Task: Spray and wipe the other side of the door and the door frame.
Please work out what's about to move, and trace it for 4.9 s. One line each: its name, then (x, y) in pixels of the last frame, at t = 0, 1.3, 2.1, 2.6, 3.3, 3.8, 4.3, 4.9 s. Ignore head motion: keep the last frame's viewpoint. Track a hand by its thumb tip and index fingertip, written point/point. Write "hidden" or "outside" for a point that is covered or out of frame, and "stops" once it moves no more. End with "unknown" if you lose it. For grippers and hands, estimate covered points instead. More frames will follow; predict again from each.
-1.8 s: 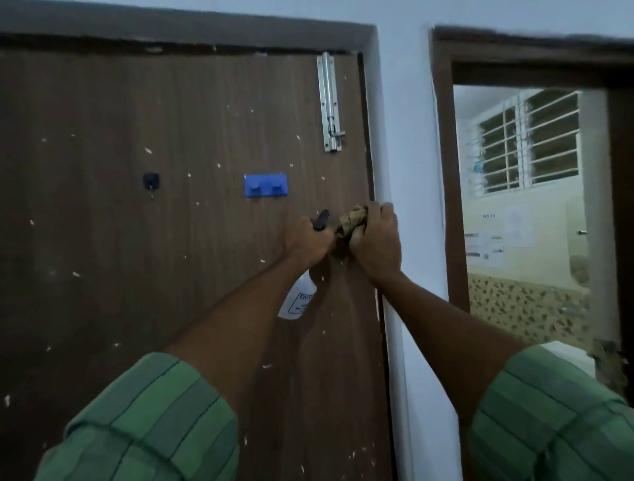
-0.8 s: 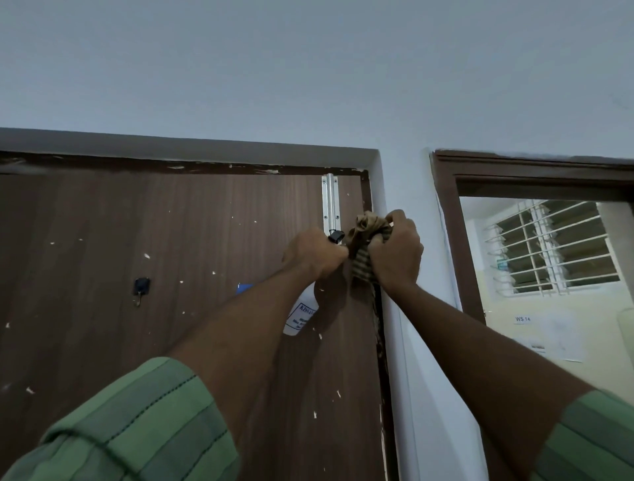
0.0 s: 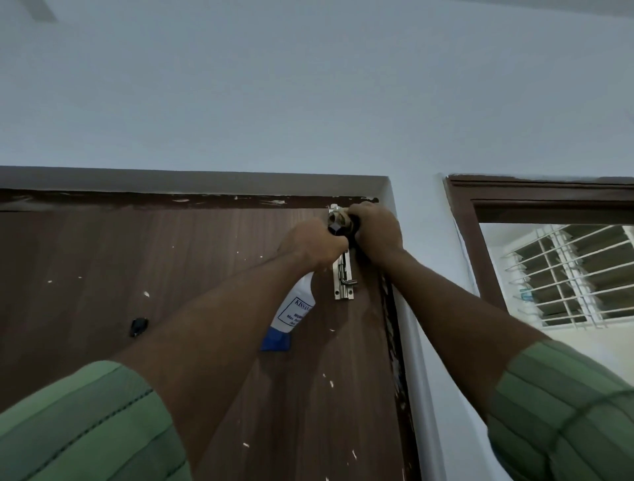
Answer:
white spray bottle with black nozzle: (303, 287) (276, 286) (219, 289) (222, 286) (192, 290) (170, 297) (164, 303) (137, 298)
brown checked cloth: (344, 220) (347, 265) (296, 261) (300, 225) (269, 275) (272, 254) (255, 234) (233, 224)
left hand: (340, 241)/(333, 250) (316, 250)/(309, 258) (261, 247)/(249, 257) (265, 245)/(248, 255) (240, 248)/(221, 258) (219, 256)/(202, 266) (212, 262)/(196, 269) (186, 257)/(169, 265)
right hand: (362, 231)/(349, 221) (371, 267)/(353, 249) (302, 273)/(292, 247) (311, 234)/(300, 210) (276, 283)/(252, 269) (276, 259)/(258, 245) (271, 243)/(249, 219) (249, 233)/(235, 207)

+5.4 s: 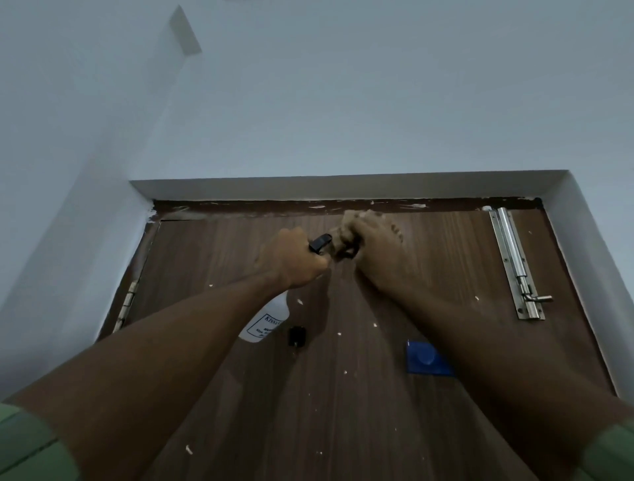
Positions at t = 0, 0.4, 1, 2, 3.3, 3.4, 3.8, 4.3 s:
white spray bottle with black nozzle: (278, 298) (250, 303) (233, 311) (220, 303) (155, 303) (152, 303) (149, 309) (133, 304)
brown checked cloth: (352, 234) (335, 225) (317, 248) (279, 271) (243, 226) (229, 235) (238, 220) (211, 231)
left hand: (325, 253)/(304, 265) (299, 258)/(279, 268) (282, 271)/(266, 277) (263, 260)/(253, 270) (190, 256)/(188, 267) (185, 257)/(184, 270) (185, 265)/(183, 276) (167, 259)/(168, 271)
right hand: (360, 247)/(348, 238) (337, 232)/(326, 224) (305, 256)/(304, 253) (288, 277)/(265, 260) (254, 238)/(238, 222) (233, 250)/(220, 235) (248, 232)/(232, 215) (221, 242)/(205, 227)

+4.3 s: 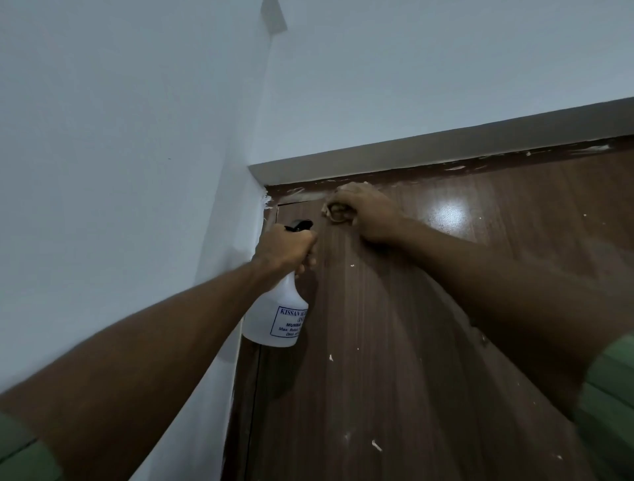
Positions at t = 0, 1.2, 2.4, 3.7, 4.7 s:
white spray bottle with black nozzle: (283, 289) (243, 294) (247, 376) (291, 350) (351, 349)
brown checked cloth: (340, 208) (286, 211) (300, 312) (348, 277) (391, 332)
left hand: (310, 238)/(313, 252) (274, 242)/(277, 255) (280, 306)/(281, 326) (326, 283)/(327, 299) (375, 278)/(377, 297)
right hand: (351, 219)/(332, 205) (289, 225)/(276, 211) (307, 316)/(277, 307) (352, 294)/(330, 279) (409, 340)/(373, 328)

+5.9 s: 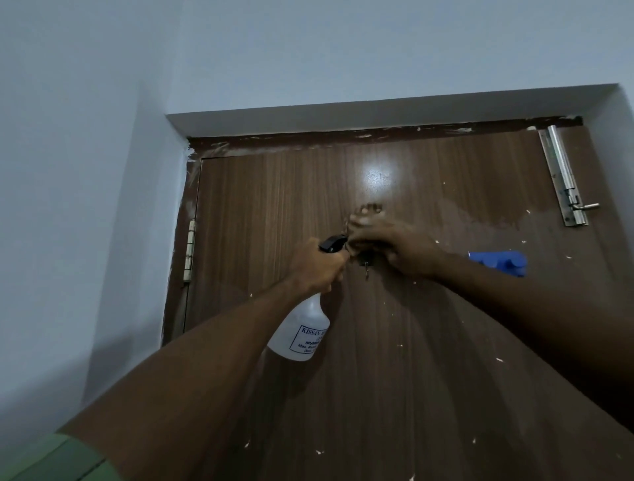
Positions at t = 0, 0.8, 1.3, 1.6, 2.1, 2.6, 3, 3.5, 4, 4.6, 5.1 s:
white spray bottle with black nozzle: (309, 303) (305, 314) (347, 291) (366, 289) (408, 279) (442, 290) (463, 274) (508, 293) (531, 290) (558, 306) (558, 304)
brown checked cloth: (367, 228) (372, 225) (419, 221) (416, 266) (462, 218) (483, 187) (513, 211) (550, 216) (552, 244) (610, 248) (613, 258)
left hand: (343, 252)/(342, 267) (343, 267)/(339, 281) (383, 237)/(380, 258) (395, 232)/(394, 254) (443, 218)/(438, 240) (471, 235)/(471, 251) (504, 215)/(503, 232) (546, 236)/(547, 252) (573, 231)/(567, 249) (593, 249)/(594, 267) (589, 250)/(590, 266)
right hand: (381, 246)/(352, 233) (394, 242)/(362, 228) (435, 241)/(408, 220) (454, 284)/(413, 269) (473, 232)/(448, 217) (498, 207)/(474, 190) (533, 231)/(506, 214) (557, 244)/(534, 214) (560, 281)/(541, 245) (619, 278)/(605, 244) (633, 286)/(603, 262)

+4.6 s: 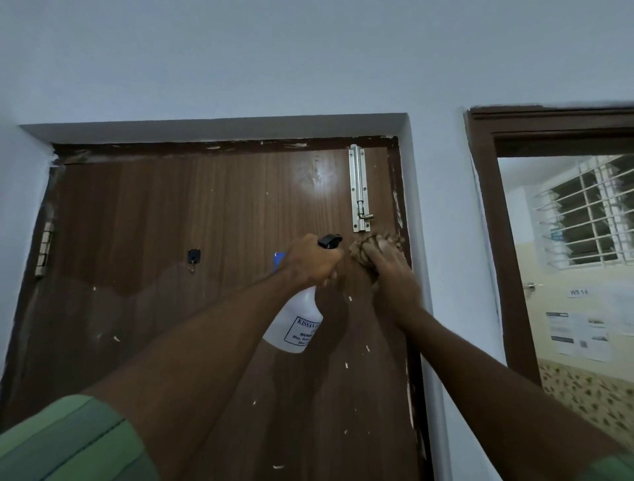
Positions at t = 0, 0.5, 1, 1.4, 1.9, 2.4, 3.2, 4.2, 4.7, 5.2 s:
white spray bottle with black nozzle: (302, 298) (311, 296) (303, 319) (291, 337) (244, 315) (234, 312) (219, 315) (270, 330) (223, 335) (161, 350)
brown checked cloth: (371, 251) (374, 259) (367, 268) (353, 298) (297, 241) (287, 259) (271, 292) (382, 294) (282, 297) (215, 306)
left hand: (336, 253)/(335, 267) (340, 253)/(340, 266) (331, 274)/(332, 288) (322, 289)/(321, 301) (258, 264)/(259, 281) (256, 263)/(249, 282) (241, 261)/(239, 280) (300, 282)/(294, 294) (252, 288)/(247, 301) (195, 301)/(191, 315)
right hand: (376, 275)/(367, 248) (384, 281)/(368, 262) (377, 292)/(362, 267) (361, 325)/(345, 300) (307, 258)/(294, 235) (295, 286)/(284, 261) (275, 312)/(266, 291) (379, 319)/(381, 292) (280, 313)/(275, 296) (222, 335)/(203, 318)

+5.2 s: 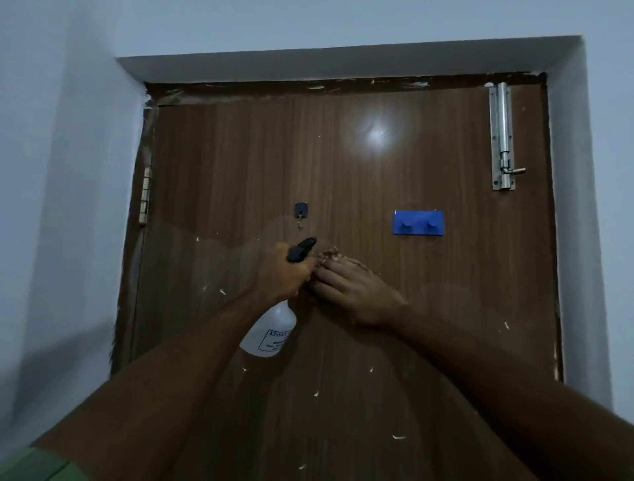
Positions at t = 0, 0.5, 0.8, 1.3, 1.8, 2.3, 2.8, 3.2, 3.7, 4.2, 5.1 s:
white spray bottle with black nozzle: (278, 307) (233, 300) (223, 300) (197, 295) (153, 311) (131, 326) (106, 327) (112, 318) (107, 325) (102, 346) (91, 391)
brown checked cloth: (328, 266) (290, 250) (288, 223) (250, 252) (215, 282) (190, 251) (181, 213) (173, 213) (170, 199) (142, 242) (144, 329)
left hand: (310, 258)/(306, 274) (267, 251)/(263, 266) (255, 253)/(250, 266) (225, 245)/(225, 259) (188, 259)/(185, 274) (166, 272)/(166, 285) (135, 276)/(137, 291) (137, 264)/(139, 278) (133, 268)/(134, 283) (126, 285)/(129, 303) (118, 327)/(119, 348)
right hand: (336, 297)/(316, 277) (292, 276)/(285, 251) (292, 245)/(286, 223) (244, 277)/(239, 252) (235, 300)/(210, 282) (204, 271)/(178, 256) (195, 239)/(177, 214) (185, 241)/(172, 211) (181, 228)/(167, 201) (151, 266)/(136, 248) (147, 353)/(132, 336)

